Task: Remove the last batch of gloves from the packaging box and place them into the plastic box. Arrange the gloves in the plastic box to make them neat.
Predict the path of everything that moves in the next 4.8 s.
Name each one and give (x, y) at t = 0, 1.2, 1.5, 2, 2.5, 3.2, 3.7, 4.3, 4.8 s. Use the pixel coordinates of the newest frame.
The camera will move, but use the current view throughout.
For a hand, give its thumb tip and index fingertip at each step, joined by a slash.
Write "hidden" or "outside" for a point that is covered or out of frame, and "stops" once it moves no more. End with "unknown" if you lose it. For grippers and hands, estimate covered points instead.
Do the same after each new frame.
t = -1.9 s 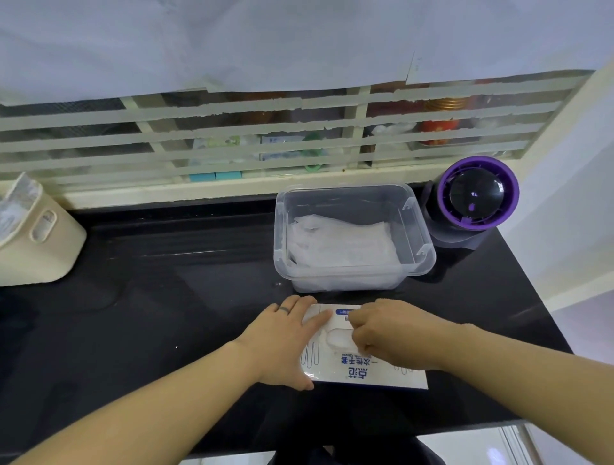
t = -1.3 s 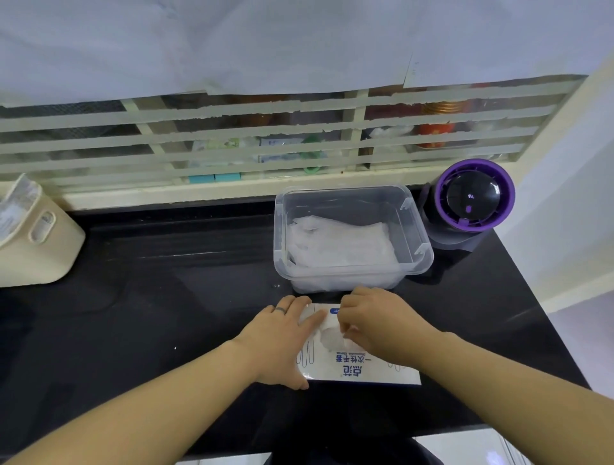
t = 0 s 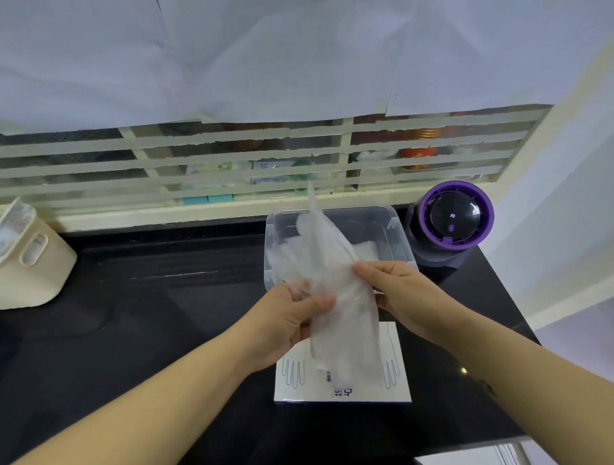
translucent disposable glove: (321, 283) (312, 272) (322, 273) (296, 290) (286, 274) (304, 184) (367, 174) (344, 220) (328, 231)
translucent disposable glove: (341, 302) (371, 254) (370, 260) (323, 377) (327, 358) (330, 350) stops
translucent disposable glove: (341, 302) (371, 254) (370, 260) (323, 377) (327, 358) (330, 350) stops
left hand: (335, 297)/(344, 286) (302, 210)/(308, 211) (328, 295)/(333, 300) (298, 262)/(309, 269) (269, 237)/(285, 234) (269, 147)/(294, 147) (255, 170)/(291, 210) (337, 186)/(347, 194) (321, 195)/(327, 197)
right hand: (352, 262)/(336, 278) (388, 233)/(377, 239) (388, 248)/(384, 251) (344, 357)/(341, 358) (347, 349)/(330, 339) (357, 184)/(354, 188) (389, 154)/(370, 127) (378, 163)/(355, 172) (358, 195)/(361, 145)

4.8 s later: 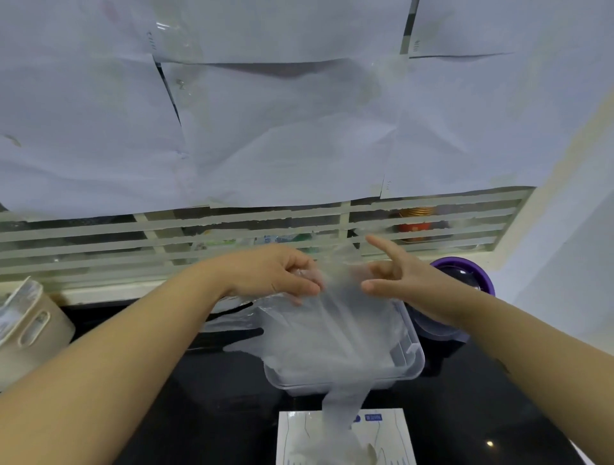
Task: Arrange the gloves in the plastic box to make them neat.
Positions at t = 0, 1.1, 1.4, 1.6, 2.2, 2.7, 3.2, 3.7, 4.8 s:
translucent disposable glove: (328, 321) (350, 259) (342, 271) (333, 298) (342, 337) (336, 344) (335, 344) (332, 347) hidden
translucent disposable glove: (331, 448) (331, 448) (331, 448) (331, 448) (331, 448) (331, 448) (331, 448) (332, 450) (335, 410)
translucent disposable glove: (331, 448) (331, 448) (331, 448) (331, 448) (331, 448) (331, 448) (331, 448) (334, 450) (343, 421)
left hand: (321, 286)/(326, 288) (305, 253)/(341, 275) (309, 294)/(313, 284) (256, 278)/(255, 262) (328, 341)/(335, 333) (334, 361)/(331, 314) (329, 346)/(320, 325) (329, 460)/(337, 417) (343, 394)/(356, 385)
right hand: (356, 290)/(358, 234) (378, 216)/(359, 220) (369, 281)/(371, 273) (366, 301)/(369, 291) (361, 309)/(353, 280) (342, 367)/(345, 319) (347, 356)/(343, 305) (348, 457)/(335, 428) (352, 365)/(340, 377)

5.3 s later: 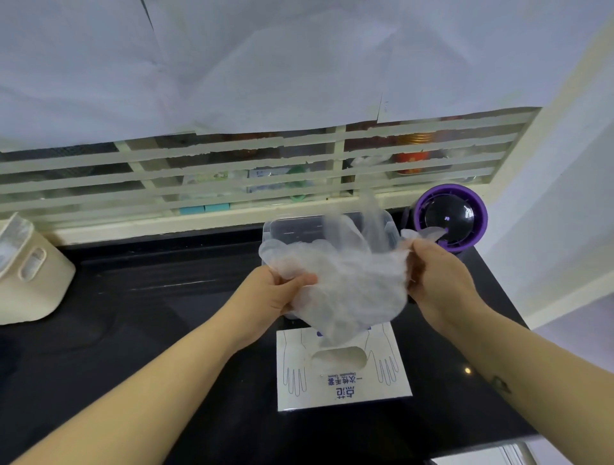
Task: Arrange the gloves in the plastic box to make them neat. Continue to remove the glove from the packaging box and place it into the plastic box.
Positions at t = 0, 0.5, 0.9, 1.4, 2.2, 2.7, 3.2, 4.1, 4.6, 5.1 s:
translucent disposable glove: (326, 283) (266, 251) (272, 262) (290, 240) (304, 188) (287, 194) (290, 193) (326, 263) (337, 271) (329, 279)
translucent disposable glove: (372, 268) (350, 309) (328, 370) (338, 359) stops
left hand: (314, 276)/(320, 272) (265, 248)/(270, 239) (269, 261)/(277, 256) (279, 238)/(291, 232) (267, 153)/(291, 150) (255, 145)/(258, 152) (228, 138)/(263, 144) (319, 238)/(338, 219) (328, 279)/(339, 268) (325, 271)/(322, 246)
right hand: (408, 240)/(400, 250) (365, 333)/(344, 329) (328, 413)/(321, 357) (321, 285)/(326, 279) (366, 173)/(322, 212) (356, 190)/(356, 151) (341, 209)/(334, 188) (363, 257)/(341, 216) (357, 246)/(347, 225) (342, 300)/(339, 249)

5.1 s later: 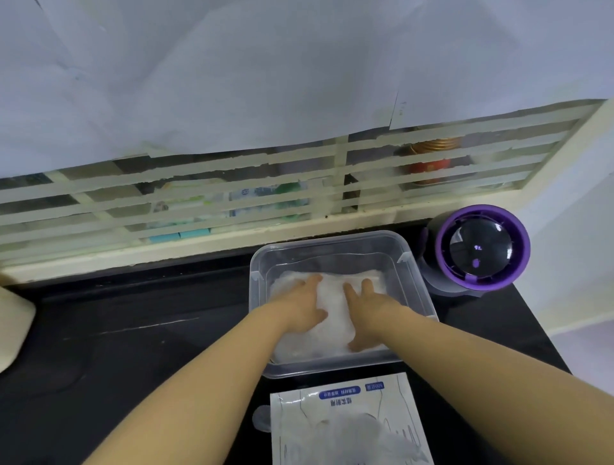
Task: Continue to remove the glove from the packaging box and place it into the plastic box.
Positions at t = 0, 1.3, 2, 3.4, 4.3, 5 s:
translucent disposable glove: (331, 312) (330, 330) hidden hidden hidden hidden
translucent disposable glove: (347, 439) (349, 445) (329, 355) (359, 249) (373, 307) (337, 301)
left hand: (326, 308)/(322, 273) (343, 424)/(335, 419) (345, 315)/(344, 273) (282, 273)/(287, 264) (331, 266)/(334, 261) (311, 282)/(323, 265)
right hand: (348, 343)/(343, 277) (364, 438)/(365, 427) (347, 299)/(344, 308) (404, 240)/(372, 232) (427, 260)/(401, 264) (379, 261)/(371, 267)

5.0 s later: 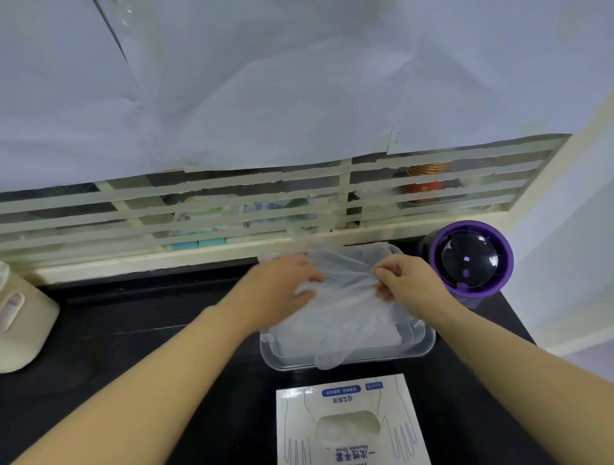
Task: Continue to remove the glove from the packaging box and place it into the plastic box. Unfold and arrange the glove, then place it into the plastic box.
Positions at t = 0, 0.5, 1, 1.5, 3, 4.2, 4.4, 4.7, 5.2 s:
translucent disposable glove: (341, 302) (343, 293) (343, 234) (321, 282) (321, 308) (316, 342) stops
left hand: (318, 283)/(328, 269) (303, 276)/(315, 270) (283, 213)/(310, 236) (271, 258)/(286, 262) (310, 344)/(310, 288) (314, 427)/(319, 416) outside/(336, 392) outside/(336, 391) outside/(335, 388)
right hand: (378, 268)/(372, 273) (378, 259)/(372, 264) (373, 195)/(341, 195) (369, 252)/(360, 253) (330, 342)/(335, 292) (366, 423)/(334, 421) (349, 416)/(340, 415) (360, 414)/(360, 419) (357, 413)/(341, 406)

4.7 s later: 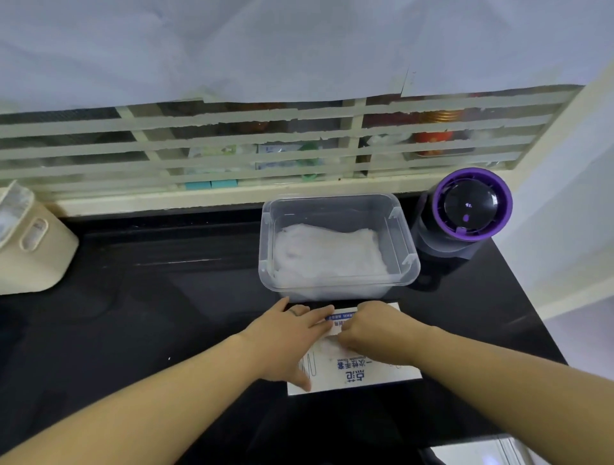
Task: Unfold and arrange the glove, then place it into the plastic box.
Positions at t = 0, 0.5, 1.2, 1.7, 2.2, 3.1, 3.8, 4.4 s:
translucent disposable glove: (332, 343) (334, 340) (349, 306) (350, 260) (335, 233) (322, 229) (335, 248) (330, 251)
left hand: (314, 380)/(337, 315) (312, 378)/(337, 313) (311, 391)/(329, 314) (323, 220)/(312, 246) (340, 194)/(330, 152) (304, 213)/(299, 208) (324, 251)/(329, 244) (324, 269)/(317, 275)
right hand: (358, 335)/(358, 340) (356, 332)/(341, 328) (349, 247)/(350, 252) (377, 220)/(356, 237) (359, 197)/(332, 210) (358, 202)/(355, 183) (361, 245)/(359, 209) (346, 252)/(335, 246)

